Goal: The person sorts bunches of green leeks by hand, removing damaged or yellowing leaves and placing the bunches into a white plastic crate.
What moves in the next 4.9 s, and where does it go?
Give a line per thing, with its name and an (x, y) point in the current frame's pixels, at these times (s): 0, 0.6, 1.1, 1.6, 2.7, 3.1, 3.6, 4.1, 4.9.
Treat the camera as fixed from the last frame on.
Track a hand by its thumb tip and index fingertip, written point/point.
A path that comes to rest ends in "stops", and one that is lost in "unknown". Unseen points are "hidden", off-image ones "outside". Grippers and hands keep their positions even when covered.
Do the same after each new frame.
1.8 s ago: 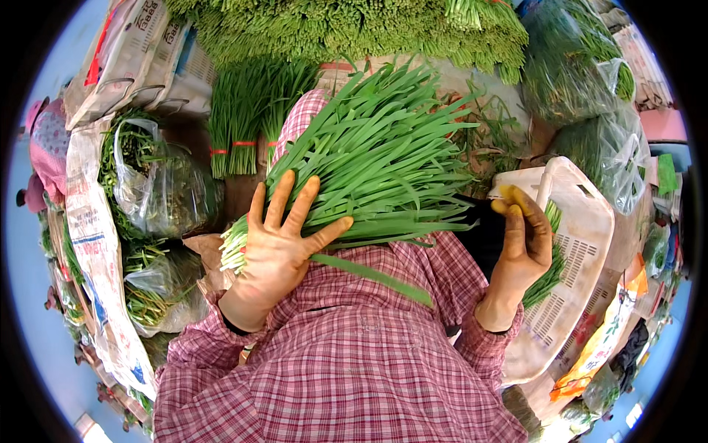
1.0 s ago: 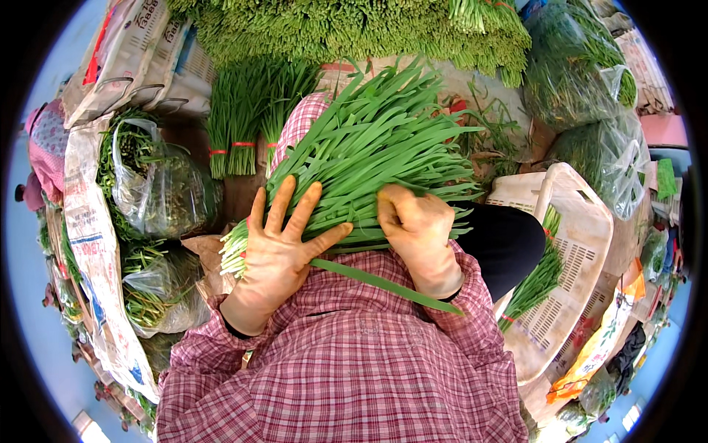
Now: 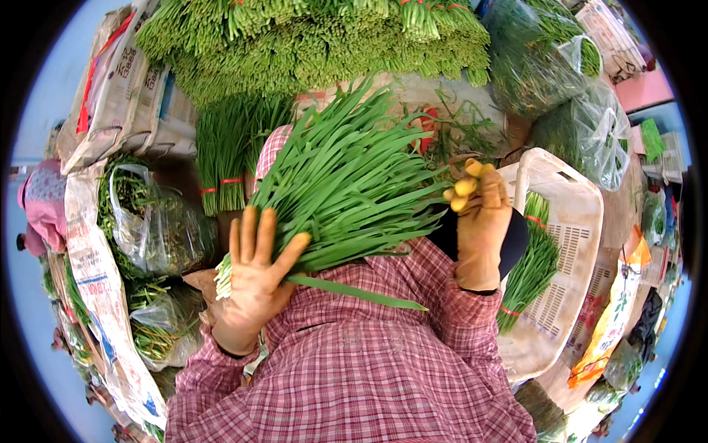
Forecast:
broad leek bunch with red band: (326, 197) (315, 196) (265, 166) (435, 36) (464, 271) stops
leek bunch with red band: hidden hidden hidden hidden (510, 272) (508, 275) (539, 286) (558, 267) (530, 244)
left hand: (296, 275)/(304, 233) (290, 281)/(291, 222) (238, 212)/(254, 170) (506, 223)/(517, 158) (521, 214)/(523, 195) (519, 215)/(524, 196) (517, 214)/(520, 197) (585, 245)/(597, 230) (539, 184)/(533, 184)
right hand: (490, 171)/(470, 164) (368, 145)/(374, 138) (485, 162)/(474, 150) (481, 199)/(492, 151) (468, 313)/(485, 308) (485, 308)/(503, 312) (514, 332)/(521, 327) (513, 335)/(533, 331) (498, 321)/(524, 314)

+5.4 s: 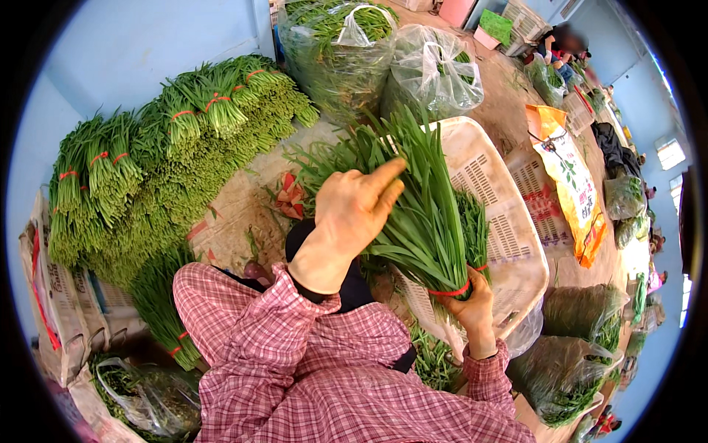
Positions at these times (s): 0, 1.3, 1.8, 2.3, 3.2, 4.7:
leek bunch with red band: (420, 216) (422, 178) (400, 191) (397, 184) (383, 191) (363, 203)
left hand: (391, 188)/(396, 162) (313, 204)/(313, 193) (398, 216)/(396, 200) (387, 209)/(377, 193) (319, 179)/(287, 147) (253, 138)/(244, 129)
right hand: (439, 295)/(465, 267) (435, 268)/(447, 242) (423, 218)/(432, 197) (418, 206)/(420, 195) (391, 264)/(404, 227) (382, 281)/(391, 242)

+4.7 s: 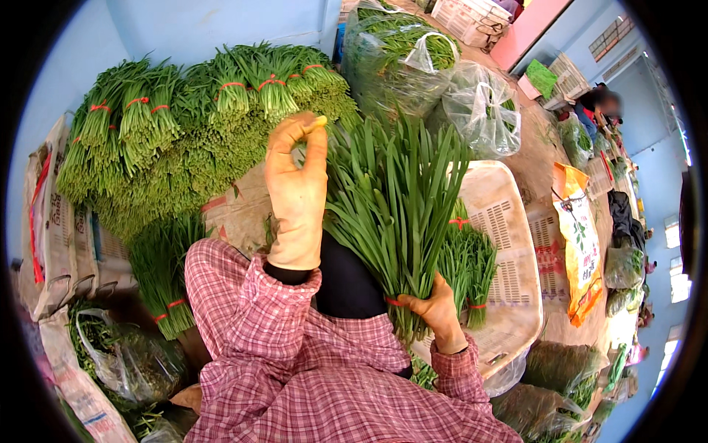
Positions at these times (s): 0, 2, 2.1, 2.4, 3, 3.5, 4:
left hand: (326, 133)/(319, 121) (389, 178)/(391, 165) (389, 178)/(390, 168) (384, 173)/(387, 164) (341, 208)/(342, 193) (330, 187)/(327, 188) (348, 197)/(345, 178)

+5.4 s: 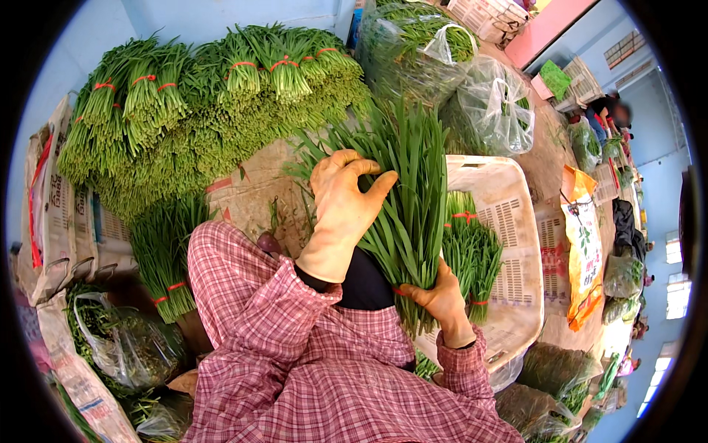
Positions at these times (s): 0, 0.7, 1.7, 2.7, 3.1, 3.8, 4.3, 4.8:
leek bunch with red band: (404, 216) (401, 212) (408, 219) (467, 269) (471, 264) (471, 264) (471, 264) hidden
left hand: (382, 178)/(371, 170) (363, 169)/(365, 167) (309, 108)/(308, 98) (431, 203)/(435, 202) (434, 204)/(436, 202) (431, 214)/(438, 209) (440, 222)/(434, 221) (203, 211)/(195, 202)
right hand: (404, 288)/(425, 248) (405, 287)/(425, 249) (409, 286)/(421, 253) (456, 310)/(473, 300) (436, 320)/(457, 302) (445, 309)/(459, 298) (441, 342)/(443, 324) (444, 329)/(444, 315)

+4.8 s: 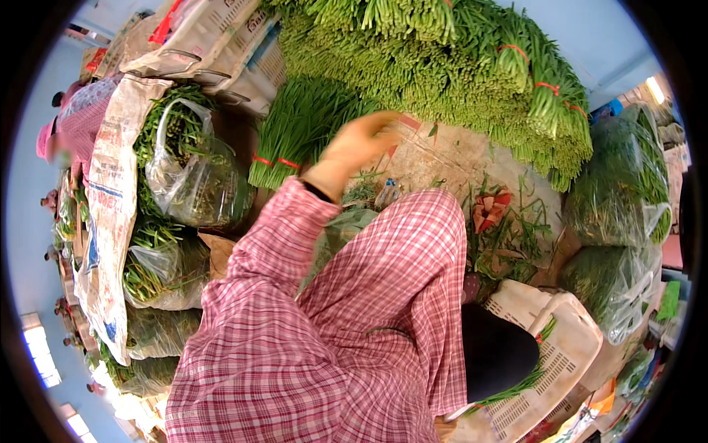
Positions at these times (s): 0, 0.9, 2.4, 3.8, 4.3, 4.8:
leek bunch with red band: (337, 124) (359, 166) (543, 212) (492, 221) (487, 224) hidden
thick leek bunch with red band: outside outside outside outside outside (578, 221)
left hand: (403, 144)/(397, 126) (333, 186)/(355, 187) (522, 243)/(524, 226) (454, 10)/outside outside (504, 232)/(519, 213)
right hand: (443, 400)/(454, 391) (479, 412)/(488, 411) (562, 236)/(570, 223) (471, 237)/(476, 252) (468, 233)/(476, 234) (576, 223)/(572, 213)

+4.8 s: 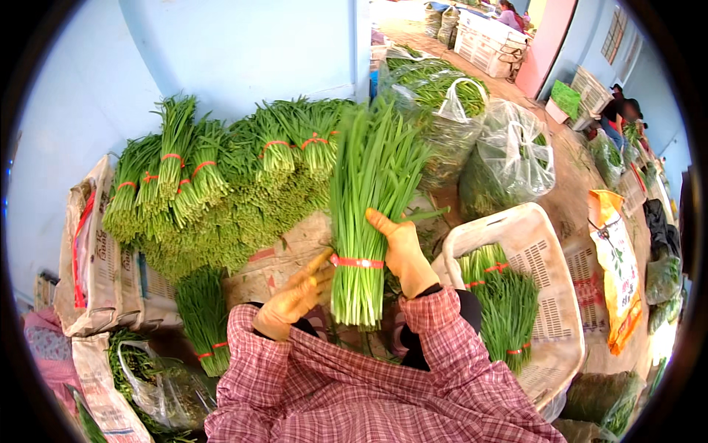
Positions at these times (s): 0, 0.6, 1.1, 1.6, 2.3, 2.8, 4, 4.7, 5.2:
thick leek bunch with red band: (367, 210) (355, 238) (362, 243) (378, 228) (360, 236) (326, 245) (362, 264) (438, 260) (508, 300)
left hand: (314, 279)/(333, 252) (351, 255)/(349, 246) (357, 262)/(353, 252) (361, 253)/(354, 227) (349, 253)/(348, 245) (313, 235)/(316, 233) (371, 269)/(355, 244) (427, 320)/(440, 306) (469, 281)/(477, 271)
right hand: (369, 212)/(371, 206) (411, 224)/(425, 210) (445, 154)/(440, 157) (384, 250)/(387, 238) (387, 242)/(387, 236) (373, 256)/(381, 241) (394, 234)/(395, 228) (448, 245)/(425, 269) (507, 344)/(516, 321)

